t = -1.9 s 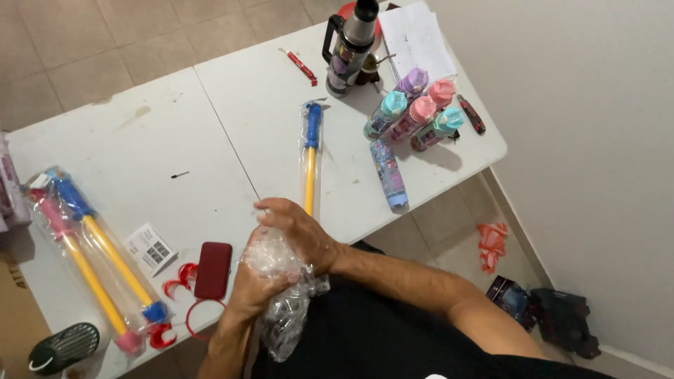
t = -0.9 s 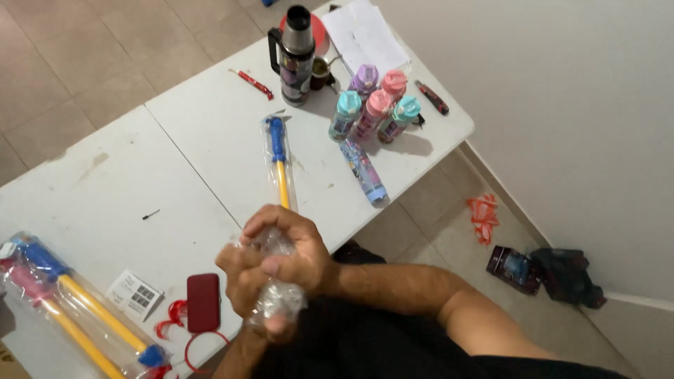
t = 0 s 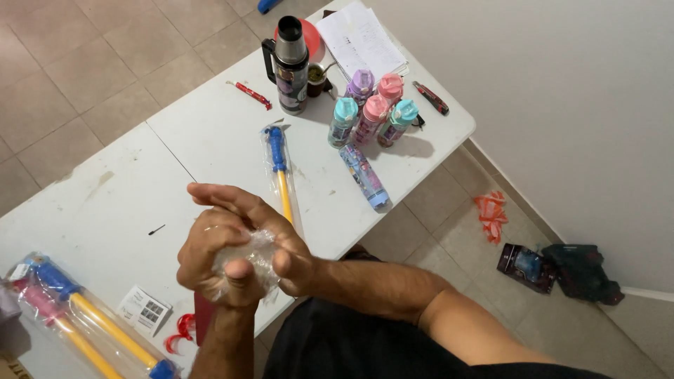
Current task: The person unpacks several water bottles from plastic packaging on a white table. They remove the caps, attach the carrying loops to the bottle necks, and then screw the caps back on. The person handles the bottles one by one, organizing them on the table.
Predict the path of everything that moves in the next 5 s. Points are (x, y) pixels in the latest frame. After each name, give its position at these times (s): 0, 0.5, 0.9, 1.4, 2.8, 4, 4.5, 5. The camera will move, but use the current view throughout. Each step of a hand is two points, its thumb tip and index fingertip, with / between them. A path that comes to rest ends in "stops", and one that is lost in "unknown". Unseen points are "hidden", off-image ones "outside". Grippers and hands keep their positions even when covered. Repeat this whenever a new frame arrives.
clear plastic wrapping: (251, 265) (289, 222) (369, 246) (534, 231) (531, 200) stops
clear blue cartoon-print bottle: (363, 175) (363, 175) (363, 175) (363, 175) (347, 212) (379, 207) (384, 210) (376, 206)
periwinkle blue bottle cap: (380, 201) (380, 201) (380, 201) (380, 201) (381, 208) (394, 181) (402, 182) (391, 179)
left hand: (241, 268)/(247, 240) (308, 225)/(298, 228) (389, 232)/(387, 226) (389, 252)/(371, 253) (353, 234)/(351, 205) (397, 219)/(374, 192) (407, 213)/(386, 195) (400, 213)/(376, 190)
right hand: (240, 250)/(211, 192) (282, 236)/(280, 209) (383, 252)/(377, 232) (564, 235)/(568, 267) (378, 222)/(365, 200) (410, 176)/(387, 159) (421, 179)/(400, 172) (395, 164)/(382, 167)

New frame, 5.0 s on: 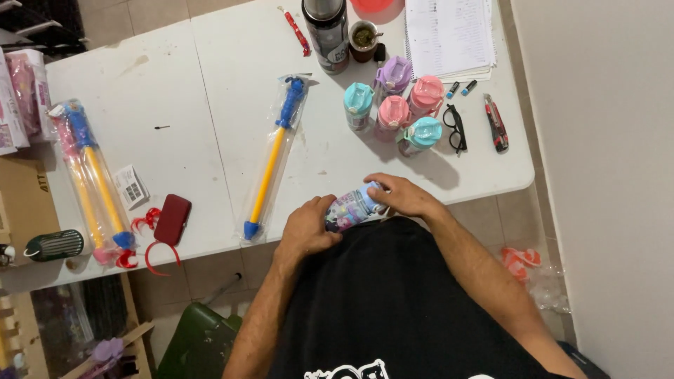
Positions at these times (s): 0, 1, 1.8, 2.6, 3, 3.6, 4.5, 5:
clear blue cartoon-print bottle: (339, 215) (323, 221) (317, 201) (300, 217) (282, 215) (317, 215) (329, 206) (300, 191)
periwinkle blue bottle cap: (372, 196) (387, 186) stops
clear plastic straw: hidden hidden (369, 203) (400, 175) hidden hidden hidden hidden
left hand: (339, 239)/(336, 202) (334, 228)/(322, 200) (313, 213)/(323, 181) (303, 241)/(296, 207) (280, 227)/(283, 205) (303, 238)/(331, 199) (314, 219)/(343, 190) (287, 205)/(309, 172)
right hand: (367, 187)/(363, 181) (382, 193)/(383, 185) (385, 199)/(381, 197) (412, 191)/(422, 176) (373, 212)/(367, 198) (348, 247)/(367, 238) (365, 259)/(361, 241) (388, 216)/(398, 209)

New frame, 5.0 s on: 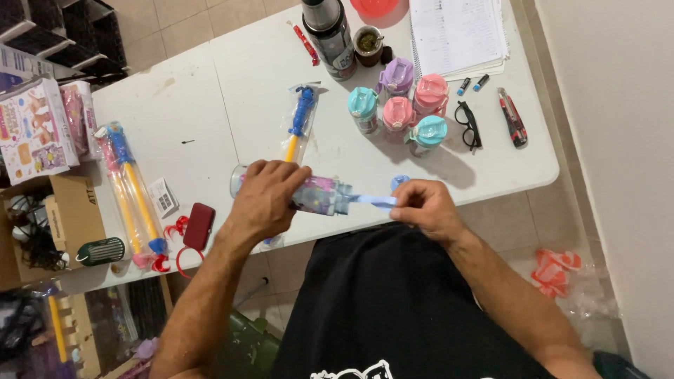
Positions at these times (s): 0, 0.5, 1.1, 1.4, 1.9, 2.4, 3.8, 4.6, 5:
clear blue cartoon-print bottle: (295, 191) (306, 187) (323, 203) (316, 199) (316, 199) (316, 199) (316, 199) (326, 202) (321, 214)
blue carrying loop with ring: (372, 200) (430, 191) (436, 202) (415, 211) (384, 217) (365, 215) (367, 200) (344, 195) (334, 172)
left hand: (290, 206)/(310, 173) (320, 210)/(303, 177) (345, 212)/(329, 187) (360, 239)/(353, 224) (370, 222)/(374, 218) (337, 201)/(343, 200) (341, 203)/(346, 206) (340, 223)/(315, 181) (328, 209)/(295, 156)
right hand: (389, 214)/(400, 206) (428, 191)/(434, 183) (428, 201)/(432, 192) (404, 218)/(401, 207) (396, 213)/(402, 178) (374, 227)/(360, 202) (382, 181)/(367, 198) (347, 195)/(349, 200) (333, 162)/(328, 159)

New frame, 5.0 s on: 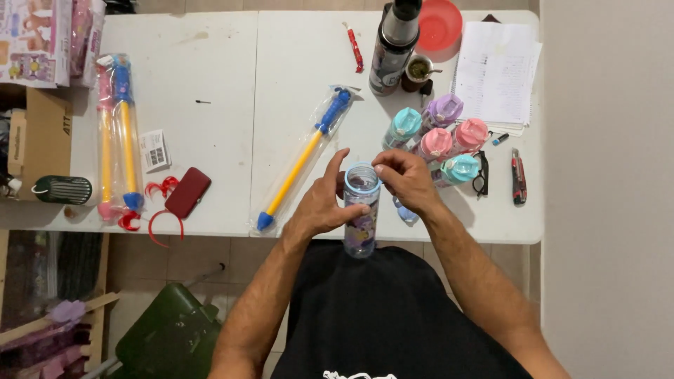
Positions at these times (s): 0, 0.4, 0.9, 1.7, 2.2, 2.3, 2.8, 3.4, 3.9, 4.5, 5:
clear blue cartoon-print bottle: (360, 214) (332, 232) (311, 236) (299, 242) (295, 240) (296, 239) (291, 233) (289, 234) (289, 227) (282, 226) (288, 229)
blue carrying loop with ring: (375, 177) (363, 177) (343, 184) (325, 192) (326, 196) (328, 194) (324, 187) (319, 190) (313, 187) (306, 190) (309, 195)
left hand: (365, 211)/(345, 150) (345, 210)/(345, 160) (316, 206)/(314, 177) (308, 210)/(306, 188) (307, 207)/(305, 188) (307, 206)/(308, 189) (301, 203)/(305, 185) (299, 201)/(315, 185) (291, 200)/(300, 175) (291, 199)/(295, 183) (302, 199)/(294, 179)
right hand: (377, 167)/(373, 163) (369, 182)/(366, 167) (343, 185)/(346, 177) (330, 189)/(323, 193) (331, 189)/(323, 189) (332, 188)/(323, 188) (334, 191)/(312, 177) (327, 187)/(322, 191) (323, 183)/(314, 184) (314, 187)/(309, 188) (309, 195)/(313, 197)

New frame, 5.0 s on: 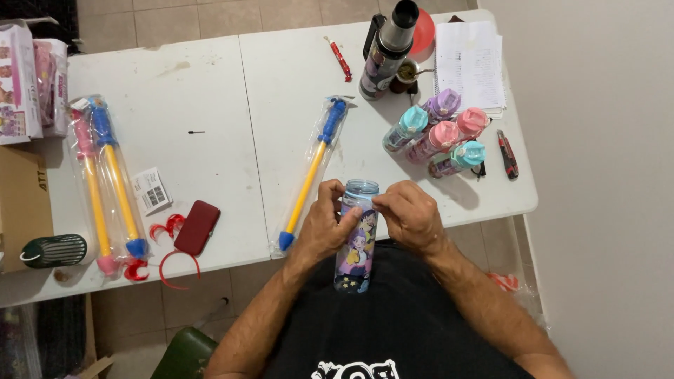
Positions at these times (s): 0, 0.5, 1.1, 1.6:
blue carrying loop with ring: (368, 202) (362, 206) (359, 207) (371, 231)
left hand: (361, 207)/(345, 190) (363, 204)/(355, 185) (360, 199)/(357, 188) (368, 223)/(357, 186)
right hand: (373, 201)/(374, 203) (366, 212)/(362, 217) (346, 239)/(354, 218) (369, 213)/(358, 191)

